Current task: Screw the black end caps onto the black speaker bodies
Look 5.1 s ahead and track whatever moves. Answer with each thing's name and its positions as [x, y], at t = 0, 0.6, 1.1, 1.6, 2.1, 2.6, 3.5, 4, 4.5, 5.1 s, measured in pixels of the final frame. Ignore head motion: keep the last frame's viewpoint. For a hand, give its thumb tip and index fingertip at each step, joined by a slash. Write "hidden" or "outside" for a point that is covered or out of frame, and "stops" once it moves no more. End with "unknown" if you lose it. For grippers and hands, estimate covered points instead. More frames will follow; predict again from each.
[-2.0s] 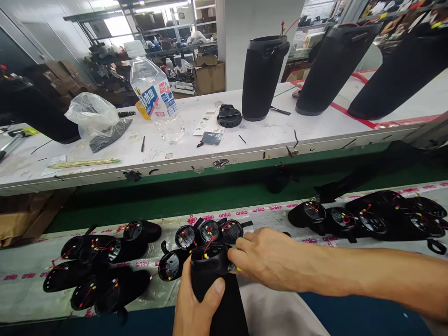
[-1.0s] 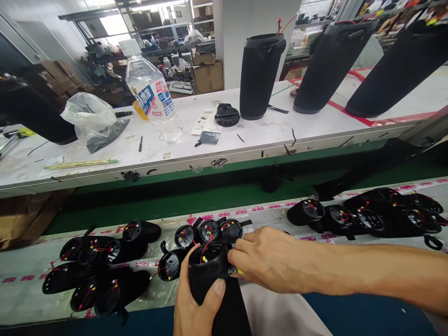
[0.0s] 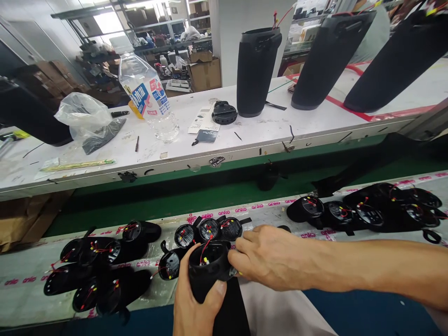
yellow-handled hand tool: [240, 272] [239, 264] [237, 269] [238, 267] [234, 261] [235, 267] [235, 272] [238, 266] [248, 250] [234, 274]
left hand: [218, 269]/[200, 247] [212, 267]/[198, 246] [214, 267]/[196, 245] [216, 267]/[196, 248] [216, 269]/[200, 252] [218, 269]/[199, 250] [216, 270]/[193, 252] [214, 277]/[202, 250] unknown
right hand: [235, 268]/[242, 266] [231, 271]/[242, 264] [237, 262]/[241, 265] [242, 258]/[241, 263] [229, 265]/[240, 260] [232, 263]/[240, 263] [249, 264]/[243, 270] [228, 269]/[237, 262] [235, 262]/[239, 256] [229, 274]/[238, 270]

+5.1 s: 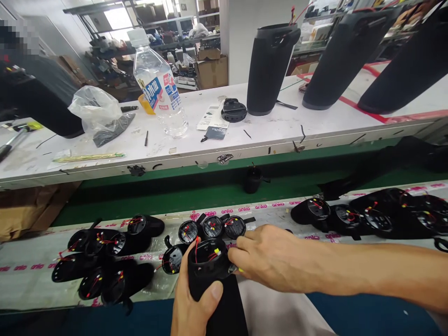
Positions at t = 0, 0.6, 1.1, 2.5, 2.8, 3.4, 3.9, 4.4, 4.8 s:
left hand: [216, 272]/[199, 242] [218, 273]/[196, 245] [217, 270]/[192, 248] [211, 268]/[187, 250] [210, 269]/[186, 251] [209, 270]/[185, 251] [213, 269]/[188, 250] stops
right hand: [235, 270]/[244, 266] [243, 260]/[242, 266] [243, 259]/[241, 265] [236, 256]/[237, 259] [240, 255]/[239, 261] [232, 256]/[233, 257] [236, 254]/[237, 255] [239, 256]/[239, 260] [234, 258]/[238, 257]

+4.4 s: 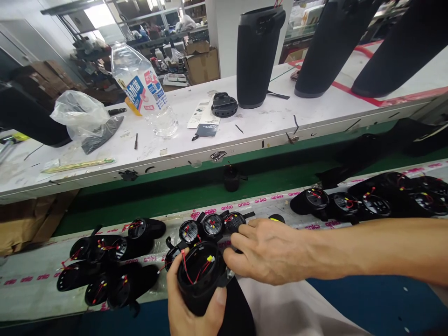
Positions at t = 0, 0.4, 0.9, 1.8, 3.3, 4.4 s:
black cylindrical speaker body: [213, 293] [213, 293] [222, 287] [217, 289] [214, 294] [214, 293]
yellow-handled hand tool: [234, 270] [235, 269] [235, 251] [235, 264] [234, 268] [236, 269]
left hand: [212, 274]/[185, 253] [214, 272]/[187, 252] [219, 264]/[197, 239] [217, 265]/[191, 246] [214, 268]/[191, 244] [214, 268]/[191, 249]
right hand: [237, 255]/[238, 258] [233, 257]/[236, 255] [228, 259]/[237, 249] [247, 254]/[243, 260] [229, 268]/[237, 262] [248, 254]/[241, 263]

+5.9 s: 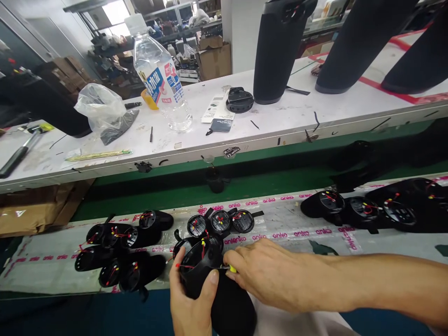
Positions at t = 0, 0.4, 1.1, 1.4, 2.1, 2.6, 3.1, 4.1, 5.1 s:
yellow-handled hand tool: [232, 269] [234, 269] [230, 268] [238, 268] [232, 268] [230, 272] [232, 271] [233, 267] [245, 263]
left hand: [207, 264]/[182, 249] [209, 261]/[182, 251] [210, 262]/[186, 252] [208, 257]/[189, 246] [212, 261]/[189, 249] [209, 261]/[187, 249] [212, 262]/[188, 249] [207, 260]/[187, 247] [213, 256]/[192, 244]
right hand: [233, 275]/[241, 278] [236, 273]/[241, 278] [242, 275]/[240, 283] [238, 268]/[239, 271] [242, 267]/[240, 276] [240, 271]/[237, 278] [247, 271]/[240, 280] [244, 266]/[239, 271] [237, 262]/[236, 258]

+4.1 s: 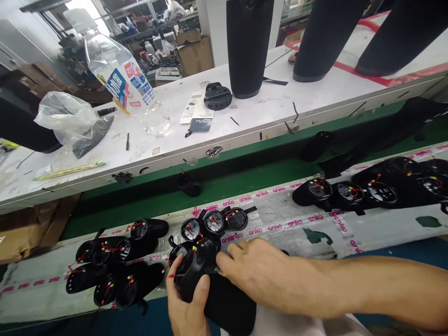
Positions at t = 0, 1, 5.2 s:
yellow-handled hand tool: [225, 272] [238, 266] [238, 265]
right hand: [237, 269]/[231, 275] [230, 266]/[229, 262] [248, 267]/[249, 266]

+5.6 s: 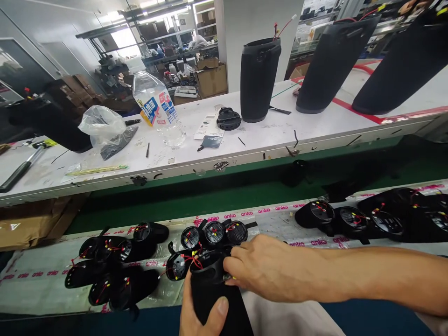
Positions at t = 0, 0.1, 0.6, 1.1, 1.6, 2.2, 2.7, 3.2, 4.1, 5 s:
yellow-handled hand tool: [232, 277] [232, 279] [236, 280] [238, 263] [237, 271] [237, 276] [236, 272] [235, 273] [241, 263] [235, 275]
left hand: [214, 290]/[193, 266] [215, 290]/[193, 266] [220, 291]/[192, 266] [209, 280]/[199, 263] [211, 283]/[211, 260] [219, 283]/[203, 263] [214, 274]/[199, 260] [217, 276]/[192, 261] unknown
right hand: [229, 284]/[241, 278] [230, 284]/[241, 278] [252, 275]/[246, 283] [230, 272]/[234, 266] [231, 277]/[241, 271] [233, 278]/[243, 273] [229, 278]/[239, 271] [237, 273]/[242, 275] [230, 273]/[233, 266] [235, 273]/[244, 274]

